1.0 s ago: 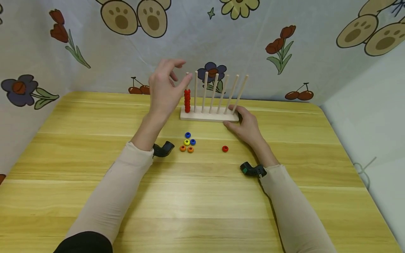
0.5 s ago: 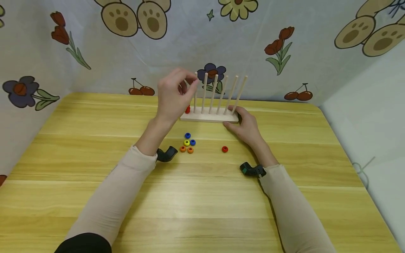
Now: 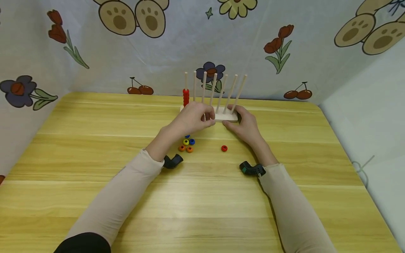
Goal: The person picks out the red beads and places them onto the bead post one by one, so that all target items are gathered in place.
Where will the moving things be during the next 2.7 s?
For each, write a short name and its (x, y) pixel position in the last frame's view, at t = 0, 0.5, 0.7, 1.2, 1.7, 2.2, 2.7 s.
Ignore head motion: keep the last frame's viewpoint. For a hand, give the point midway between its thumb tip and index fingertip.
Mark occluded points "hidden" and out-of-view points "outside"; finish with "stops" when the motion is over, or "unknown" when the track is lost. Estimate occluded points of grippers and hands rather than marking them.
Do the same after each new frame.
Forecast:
red bead: (224, 148) (224, 148) (224, 148) (225, 148) (225, 148) (224, 129) (207, 88)
left hand: (217, 123) (215, 136) (219, 142) (229, 151) (229, 151) (230, 131) (213, 87)

